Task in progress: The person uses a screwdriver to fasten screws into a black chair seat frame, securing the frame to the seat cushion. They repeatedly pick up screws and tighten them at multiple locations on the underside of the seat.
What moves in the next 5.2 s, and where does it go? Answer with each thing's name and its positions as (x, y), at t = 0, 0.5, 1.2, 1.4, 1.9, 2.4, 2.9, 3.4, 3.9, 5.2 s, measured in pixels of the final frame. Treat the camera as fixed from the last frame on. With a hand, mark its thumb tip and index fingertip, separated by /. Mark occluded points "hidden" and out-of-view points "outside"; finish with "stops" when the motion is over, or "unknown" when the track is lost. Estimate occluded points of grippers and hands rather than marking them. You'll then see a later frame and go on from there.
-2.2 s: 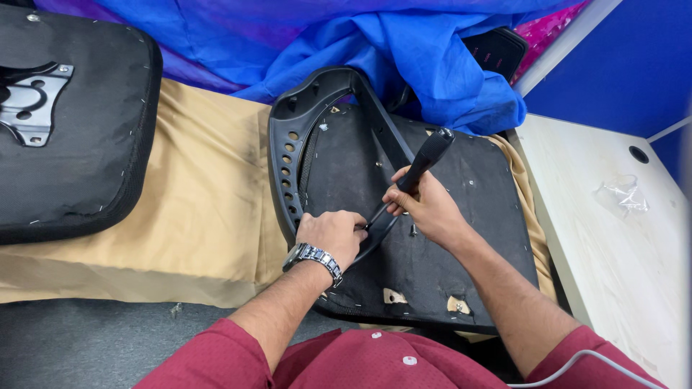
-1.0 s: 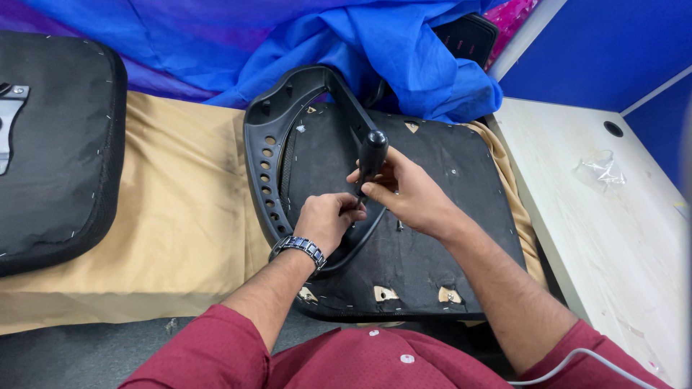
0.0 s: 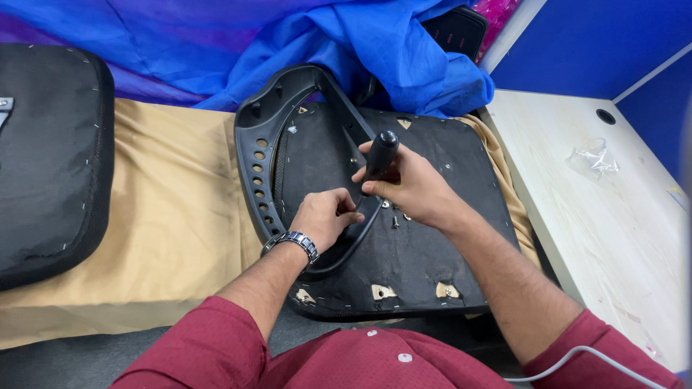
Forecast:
left hand: (363, 218)/(351, 211) (359, 212)/(360, 207) (361, 213)/(353, 205) (359, 212)/(352, 205) (360, 212)/(350, 207) (365, 214)/(347, 206) (362, 207)/(360, 197) (357, 207)/(356, 199) (361, 211)/(349, 203) (367, 202)/(363, 190)
right hand: (362, 186)/(360, 154) (362, 194)/(362, 169) (355, 191)/(363, 165) (353, 196)/(351, 169) (353, 186)/(364, 169) (353, 189)/(358, 165) (354, 182)/(361, 156) (353, 186)/(355, 156) (350, 193)/(359, 165) (353, 183)/(359, 156)

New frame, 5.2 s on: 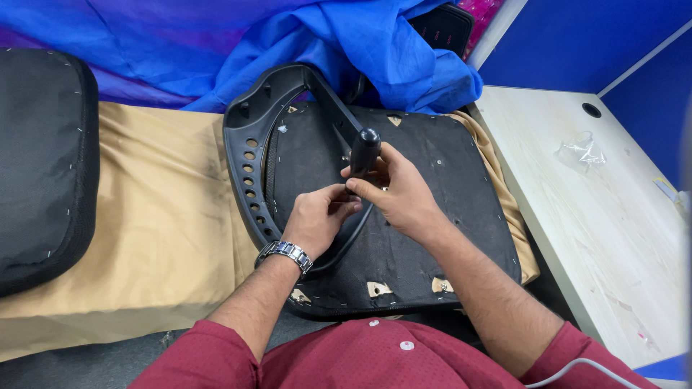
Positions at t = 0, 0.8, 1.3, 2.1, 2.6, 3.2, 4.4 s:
black-handled screwdriver: (361, 162) (363, 163) (368, 164) (371, 167) (371, 171) (363, 165) (375, 169)
left hand: (361, 202)/(357, 190) (363, 203)/(354, 200) (360, 202)/(348, 197) (359, 207)/(349, 199) (360, 209)/(351, 201) (356, 202)/(349, 197) (362, 209)/(353, 204)

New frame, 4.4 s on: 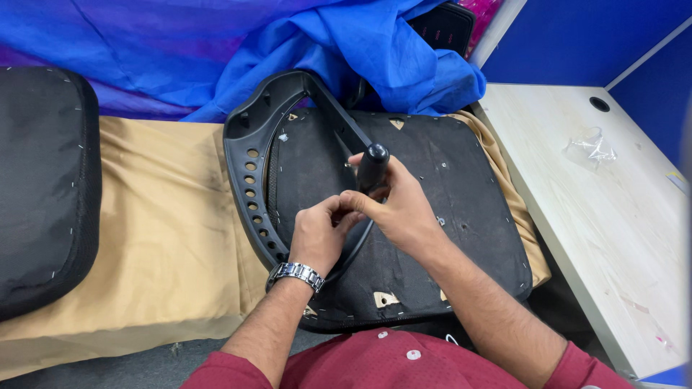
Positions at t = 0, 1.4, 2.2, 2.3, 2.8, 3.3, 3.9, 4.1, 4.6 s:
left hand: (360, 215)/(351, 210) (360, 212)/(352, 204) (361, 207)/(355, 199) (361, 211)/(355, 205) (365, 215)/(353, 211) (364, 207)/(357, 200) (365, 212)/(357, 209) (362, 207)/(360, 198) (363, 211)/(357, 206)
right hand: (348, 203)/(358, 168) (354, 185)/(359, 153) (358, 182)/(364, 147) (353, 186)/(364, 150) (353, 195)/(364, 164) (356, 187)/(364, 155) (357, 192)/(368, 163) (358, 179)/(366, 152) (355, 192)/(362, 150)

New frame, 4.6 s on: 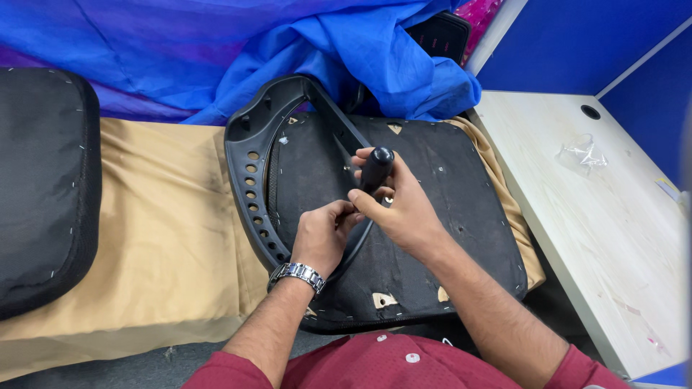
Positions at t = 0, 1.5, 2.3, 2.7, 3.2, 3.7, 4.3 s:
right hand: (354, 196)/(362, 155) (357, 183)/(366, 160) (359, 186)/(365, 154) (364, 189)/(366, 154) (353, 202)/(361, 173) (359, 187)/(368, 154) (355, 197)/(366, 164)

